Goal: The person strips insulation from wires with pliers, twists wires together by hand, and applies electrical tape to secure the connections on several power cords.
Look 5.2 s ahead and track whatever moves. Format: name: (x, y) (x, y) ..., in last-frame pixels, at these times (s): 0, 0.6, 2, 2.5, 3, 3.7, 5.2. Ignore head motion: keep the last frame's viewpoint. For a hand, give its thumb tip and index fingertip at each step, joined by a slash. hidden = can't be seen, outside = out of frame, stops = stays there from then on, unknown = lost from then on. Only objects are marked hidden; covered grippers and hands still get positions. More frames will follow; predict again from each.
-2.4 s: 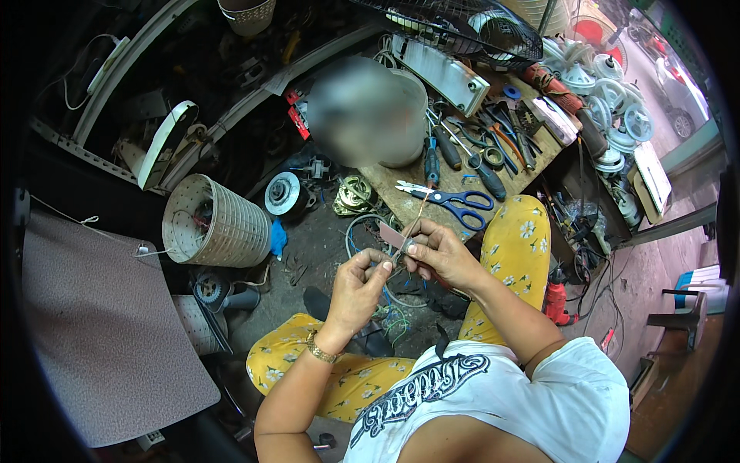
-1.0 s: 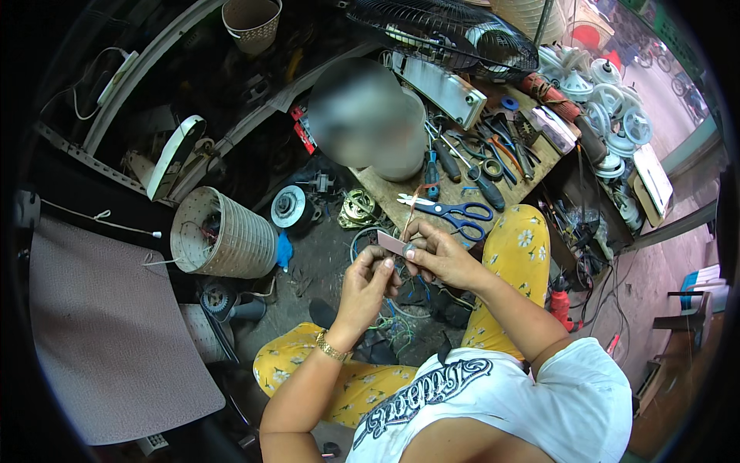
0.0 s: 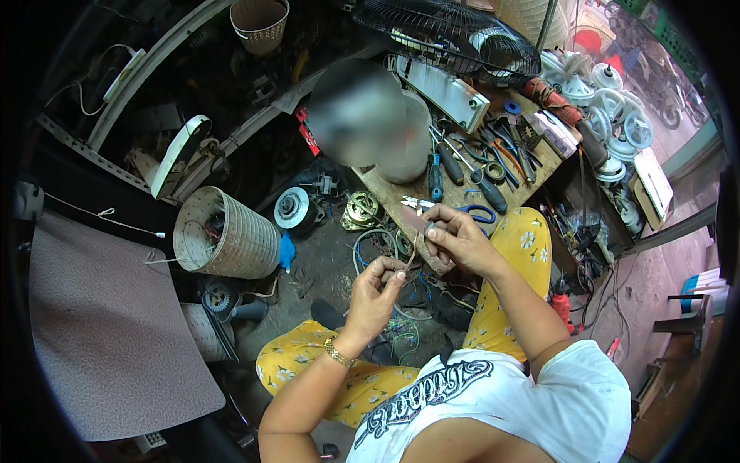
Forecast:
red-handled utility knife: (432, 230) (470, 194) stops
green-yellow wire: (410, 260) (390, 250) (387, 248) (353, 262) (437, 339) (538, 293) (324, 277)
bare copper strand: (416, 241) hidden (485, 240) (382, 293) (642, 249) (574, 199) (566, 187)
left hand: (403, 272)/(405, 271) (377, 241)/(377, 240) (362, 263)/(360, 270) (317, 216)/(322, 224) (157, 295)/(145, 299) (552, 303)/(549, 233) (555, 255)/(539, 170)
right hand: (427, 232)/(423, 224) (399, 214)/(392, 201) (522, 205)/(530, 202) (394, 297)/(396, 294) (658, 254)/(653, 256) (589, 88)/(577, 88) (629, 57)/(610, 51)

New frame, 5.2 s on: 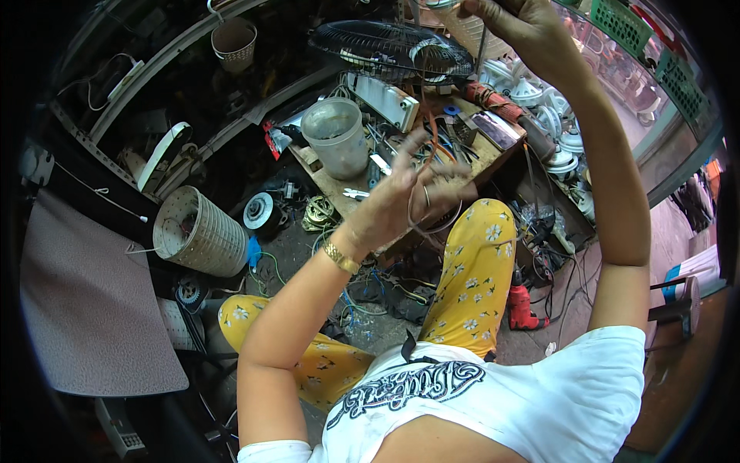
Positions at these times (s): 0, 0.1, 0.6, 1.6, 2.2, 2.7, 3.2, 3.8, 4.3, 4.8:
bare copper strand: (432, 133) (448, 120) (408, 234) (405, 249) (397, 252) (398, 259) (398, 253) hidden hidden hidden
grey insulated wire: hidden hidden (331, 238) (294, 268) (300, 265) (306, 269) (287, 257) (304, 277) (300, 292) (318, 308)
left hand: (424, 184)/(426, 133) (412, 224)/(424, 193) (320, 233)/(321, 238) (269, 274)/(267, 276) (271, 270)/(269, 273) (275, 274)/(272, 277) (258, 261)/(256, 264) (287, 276)/(281, 277) (278, 293)/(273, 297) (282, 316)/(279, 318)
right hand: (470, 17)/(461, 21) (491, 42)/(491, 43) (465, 213)/(466, 212) (487, 199)/(482, 204) (492, 180)/(485, 186) (488, 191)/(483, 195) (485, 230)/(481, 235) (468, 270)/(464, 274) (471, 272)/(467, 274) (471, 183)/(469, 177)

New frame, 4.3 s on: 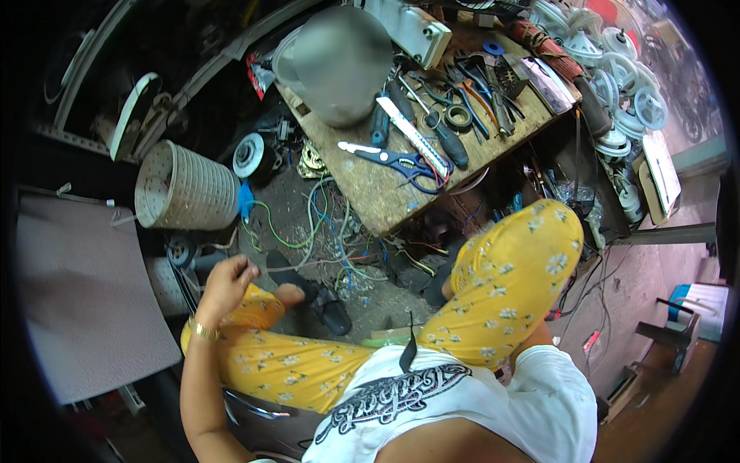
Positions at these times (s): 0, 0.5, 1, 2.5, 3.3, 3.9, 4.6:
red-handled utility knife: (416, 138) (416, 138) (424, 120) (286, 323) (309, 316) stops
grey insulated wire: (283, 269) (302, 292) (290, 287) (300, 290) (292, 299) (297, 292) (287, 296)
left hand: (257, 272)/(252, 275) (260, 302)/(257, 304) (263, 295)/(263, 297) (266, 307)/(272, 305) (269, 309)/(270, 312) (266, 303)/(263, 307) (266, 305)/(264, 309)
right hand: (490, 247)/(485, 248) (517, 157)/(515, 147) (431, 136)/(436, 117) (278, 303)/(276, 303) (301, 299)/(298, 299) (293, 300)/(288, 296) (296, 298)/(294, 298)

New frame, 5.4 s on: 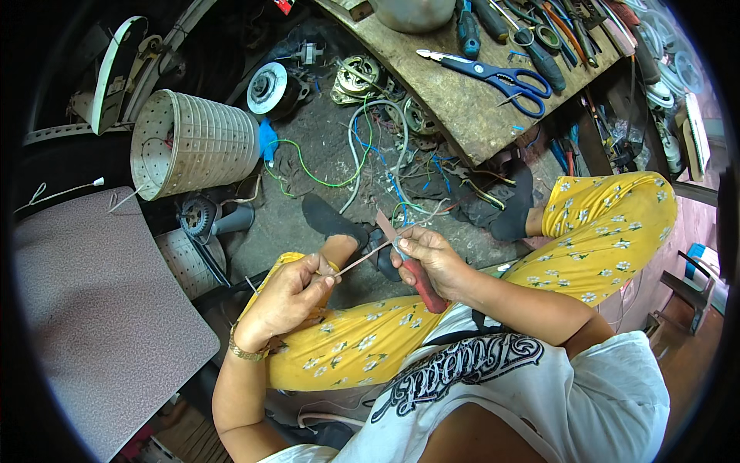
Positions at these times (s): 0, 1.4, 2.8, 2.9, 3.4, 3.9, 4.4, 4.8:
red-handled utility knife: (410, 264) (432, 242) (448, 240) (440, 248) (422, 255) (430, 247) (451, 245) (441, 241)
grey insulated wire: (364, 258) (374, 249) (376, 247) (374, 249) (373, 252) (377, 251) (375, 242) (387, 265)
left hand: (333, 278)/(333, 283) (327, 276)/(327, 281) (325, 276)/(323, 284) (321, 275)/(321, 282) (326, 277)/(321, 284) (327, 277)/(324, 288) (319, 273)/(317, 281) (341, 296)/(335, 293)
right hand: (400, 239)/(396, 242) (423, 226)/(419, 229) (432, 217)/(428, 218) (428, 223)/(422, 224) (412, 234)/(407, 230) (422, 227)/(416, 229) (441, 219)/(437, 219) (429, 221)/(426, 223)

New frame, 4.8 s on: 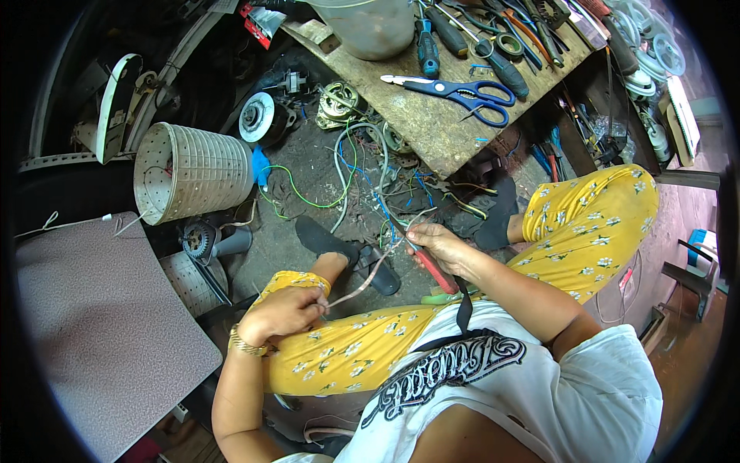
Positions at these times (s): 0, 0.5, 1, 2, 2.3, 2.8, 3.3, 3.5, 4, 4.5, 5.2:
red-handled utility knife: (421, 253) (419, 265) (420, 266) (433, 266) (426, 270) (437, 265) (448, 236) (442, 238) (453, 240) (550, 98) (521, 87)
grey insulated wire: (370, 278) (395, 252) (393, 258) (399, 257) (398, 260) (403, 257) (405, 251) (406, 261) (419, 248) (410, 224) (398, 229)
left hand: (327, 308)/(323, 305) (387, 259)/(389, 268) (388, 264)/(389, 274) (385, 272)/(387, 281) (387, 271)/(388, 278) (389, 273)/(389, 281) (387, 268)/(384, 273) (391, 272)/(390, 275) (419, 235)/(428, 233) (380, 223)/(388, 224) (287, 219)/(293, 216)
right hand: (408, 235)/(406, 237) (406, 249)/(401, 249) (407, 255)/(402, 256) (419, 247)/(415, 248) (411, 255)/(407, 257) (420, 245)/(416, 246) (437, 239)/(435, 225) (438, 243)/(430, 230) (445, 244)/(433, 228) (450, 93)/(450, 48) (454, 239)/(450, 237)

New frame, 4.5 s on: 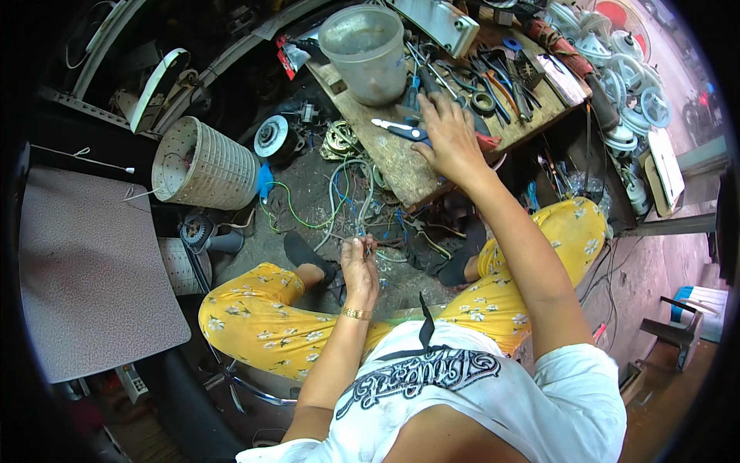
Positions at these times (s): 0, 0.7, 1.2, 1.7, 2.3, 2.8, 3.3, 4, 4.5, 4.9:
red-handled utility knife: (476, 137) (454, 129) stops
grey insulated wire: (379, 245) (371, 253) (220, 81) (304, 190) (284, 164) (353, 185) (184, 194) hidden hidden hidden
bare copper strand: hidden hidden hidden hidden (313, 195) (368, 207) (330, 233) (435, 179) (450, 137) (383, 90)
left hand: (354, 240)/(361, 242) (279, 230)/(285, 228) (205, 105)/(217, 110) (290, 207)/(288, 219) (241, 131)/(252, 141) (355, 163)/(350, 167) (193, 173)/(205, 180) (352, 202)/(342, 147) (395, 173)/(410, 193) (379, 127)/(418, 118)
right hand: (417, 137)/(419, 102) (415, 263)/(412, 261) (373, 236)/(367, 225) (318, 192)/(312, 194) (339, 230)/(335, 228) (356, 184)/(363, 200) (450, 282)/(453, 293) (443, 165)/(429, 176) (528, 81)/(520, 102) (432, 139)/(433, 141)

